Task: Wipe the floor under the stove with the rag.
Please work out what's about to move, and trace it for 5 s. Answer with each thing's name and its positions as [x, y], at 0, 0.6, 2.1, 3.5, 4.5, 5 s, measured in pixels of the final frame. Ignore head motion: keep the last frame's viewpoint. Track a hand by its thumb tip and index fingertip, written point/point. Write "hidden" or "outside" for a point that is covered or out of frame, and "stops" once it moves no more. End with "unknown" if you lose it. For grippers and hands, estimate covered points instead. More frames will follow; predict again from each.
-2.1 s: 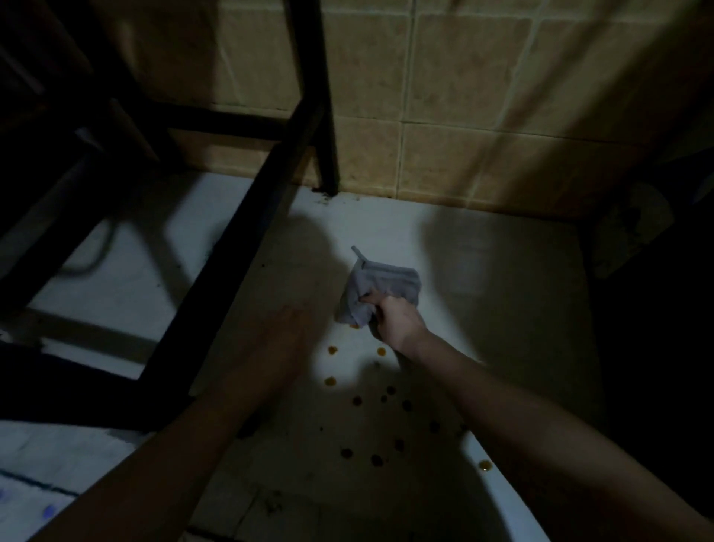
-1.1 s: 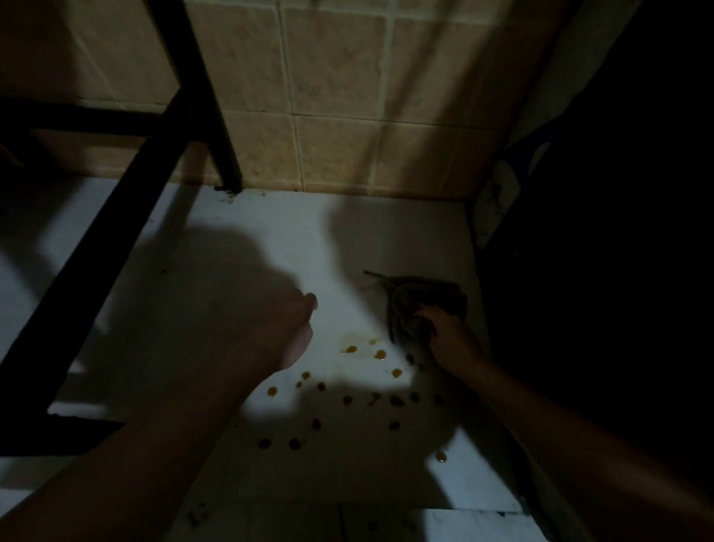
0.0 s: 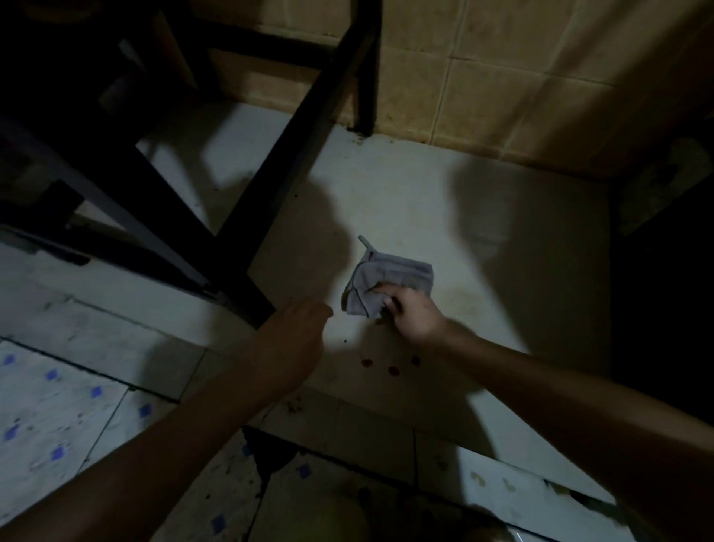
gray rag: [387, 284] [421, 316] [390, 342] [521, 357] [357, 328] [478, 358]
left hand: [315, 323]/[330, 303] [361, 303]/[371, 289] [314, 339]/[324, 318] [365, 326]/[375, 307] [306, 336]/[314, 322] [390, 316]/[400, 303]
right hand: [386, 297]/[372, 295] [426, 343]/[407, 328] [380, 373]/[367, 343] [509, 380]/[501, 356] [354, 356]/[336, 342] [468, 385]/[457, 356]

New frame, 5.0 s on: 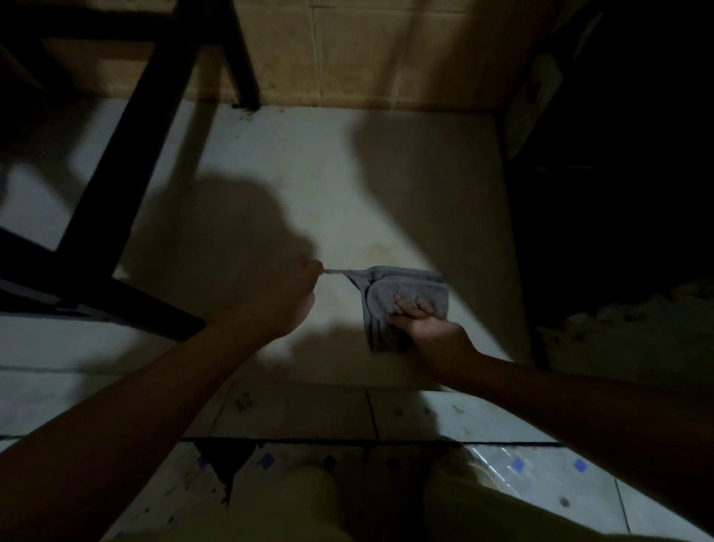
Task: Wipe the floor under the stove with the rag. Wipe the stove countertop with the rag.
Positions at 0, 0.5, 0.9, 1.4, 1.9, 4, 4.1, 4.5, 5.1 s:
gray rag: [403, 304] [458, 282] [365, 248] [370, 231] [451, 221] hidden outside hidden hidden
left hand: [305, 287]/[315, 271] [309, 283]/[318, 269] [257, 276]/[264, 259] [281, 263]/[285, 235] [333, 204]/[343, 189] outside unknown
right hand: [398, 332]/[384, 308] [450, 305]/[433, 278] [348, 275]/[337, 252] [366, 261]/[349, 234] [447, 241]/[435, 215] unknown

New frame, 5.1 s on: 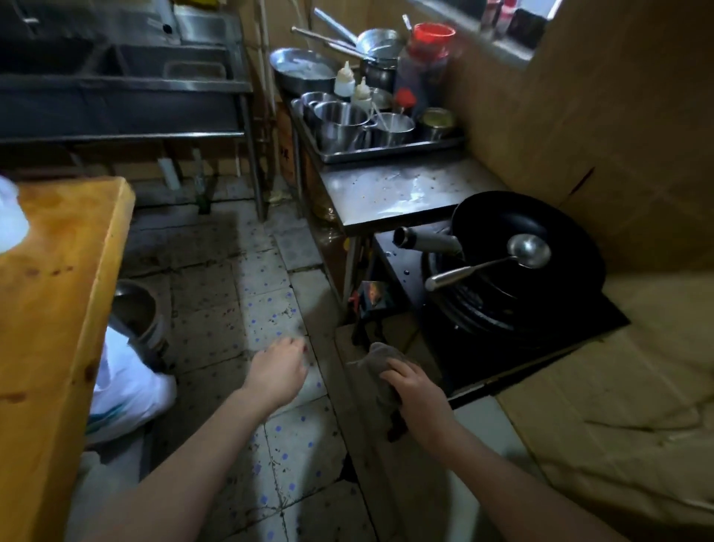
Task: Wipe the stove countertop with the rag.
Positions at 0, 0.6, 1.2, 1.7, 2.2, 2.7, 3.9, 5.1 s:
gray rag: [382, 369] [505, 368] [490, 358] [459, 324] [472, 353] [431, 305] [404, 247] [411, 229]
left hand: [302, 355]/[306, 344] [393, 338]/[395, 332] [390, 320]/[393, 316] [369, 269]/[375, 264] [377, 251]/[387, 249] [375, 215]/[382, 218] [374, 182]/[382, 186] [386, 176]/[394, 181]
right hand: [398, 389]/[380, 368] [512, 379]/[501, 366] [481, 371]/[469, 354] [430, 321]/[420, 321] [454, 357]/[454, 344] [415, 307]/[417, 298] [390, 248]/[396, 240] [399, 228]/[401, 225]

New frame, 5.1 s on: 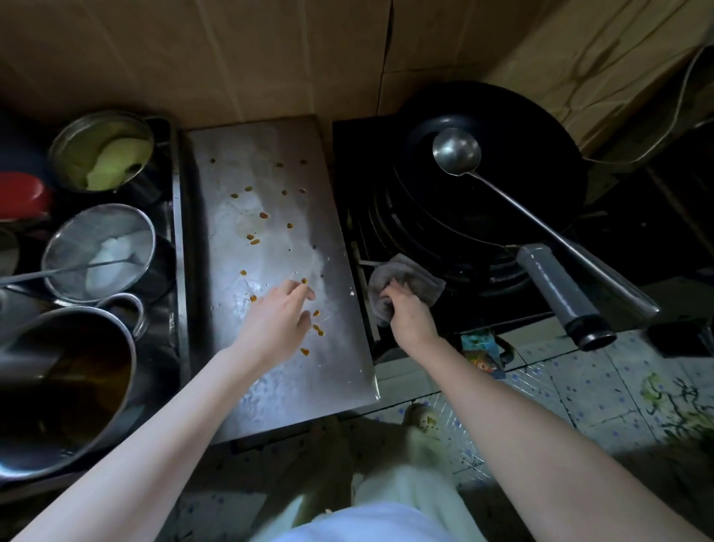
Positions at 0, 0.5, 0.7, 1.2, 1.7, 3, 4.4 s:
gray rag: [403, 286] [432, 322] [423, 311] [400, 286] [458, 308] [282, 361] [243, 302]
left hand: [306, 306]/[311, 291] [321, 307]/[326, 293] [318, 307]/[321, 294] [315, 314]/[317, 300] [333, 339]/[334, 324] [201, 493]/[204, 463] [228, 390]/[227, 372]
right hand: [395, 305]/[381, 299] [439, 349]/[419, 330] [418, 334]/[406, 321] [403, 305]/[386, 301] [463, 330]/[443, 325] [295, 381]/[272, 377] [257, 324]/[234, 321]

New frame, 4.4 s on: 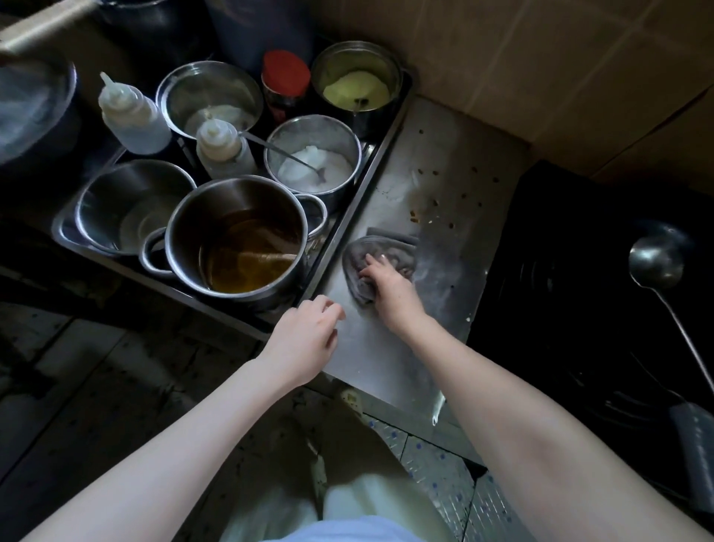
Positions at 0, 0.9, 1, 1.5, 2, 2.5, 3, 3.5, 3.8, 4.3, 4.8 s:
gray rag: [378, 263] [396, 222] [398, 218] [468, 198] [463, 182] [477, 166] [420, 147] [481, 145] [437, 144] [398, 206] [385, 287]
left hand: [339, 326]/[344, 311] [376, 282]/[379, 269] [375, 276]/[379, 264] [388, 257]/[391, 247] [396, 236]/[398, 227] [398, 208]/[400, 198] [400, 210]/[404, 198] [391, 202]/[391, 191] [393, 215]/[395, 204] [365, 266]/[369, 254] [344, 304]/[348, 291]
right hand: [377, 287]/[361, 272] [396, 243]/[383, 238] [401, 235]/[389, 230] [462, 208]/[447, 204] [463, 191]/[452, 190] [471, 174]/[458, 166] [428, 151]/[413, 152] [486, 152]/[475, 147] [437, 155]/[424, 147] [402, 225]/[387, 220] [390, 310]/[374, 302]

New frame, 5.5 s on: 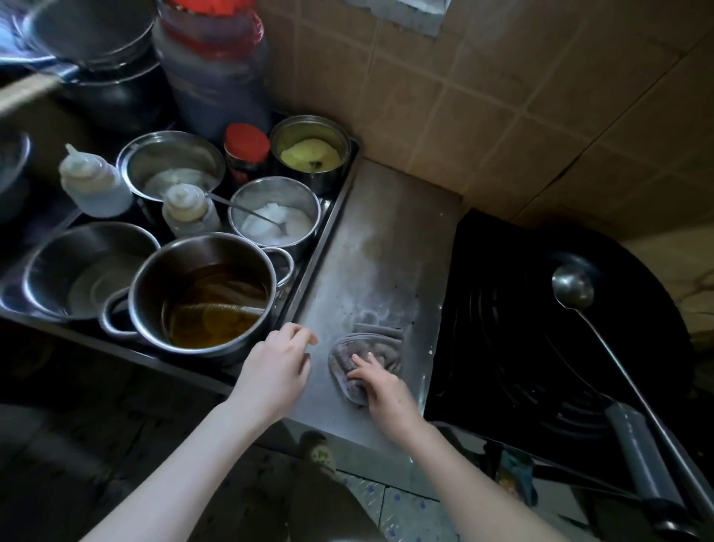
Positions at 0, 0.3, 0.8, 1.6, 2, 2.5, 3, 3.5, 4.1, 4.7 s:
gray rag: [365, 360] [334, 362] [379, 354] [413, 238] [427, 217] [368, 246] [352, 327] [359, 382] [380, 388] [380, 388]
left hand: [312, 349]/[316, 336] [308, 342]/[315, 328] [310, 334]/[314, 322] [336, 316]/[339, 303] [323, 337]/[329, 320] [329, 328]/[332, 314] [312, 369]/[318, 356] [301, 377]/[304, 359] [329, 391]/[344, 377] [511, 484]/[525, 479]
right hand: [366, 384]/[348, 377] [342, 388]/[321, 382] [391, 377]/[372, 372] [414, 245]/[402, 246] [428, 218]/[416, 220] [372, 259]/[356, 254] [360, 350]/[343, 347] [371, 405]/[350, 396] [415, 454]/[394, 419] outside

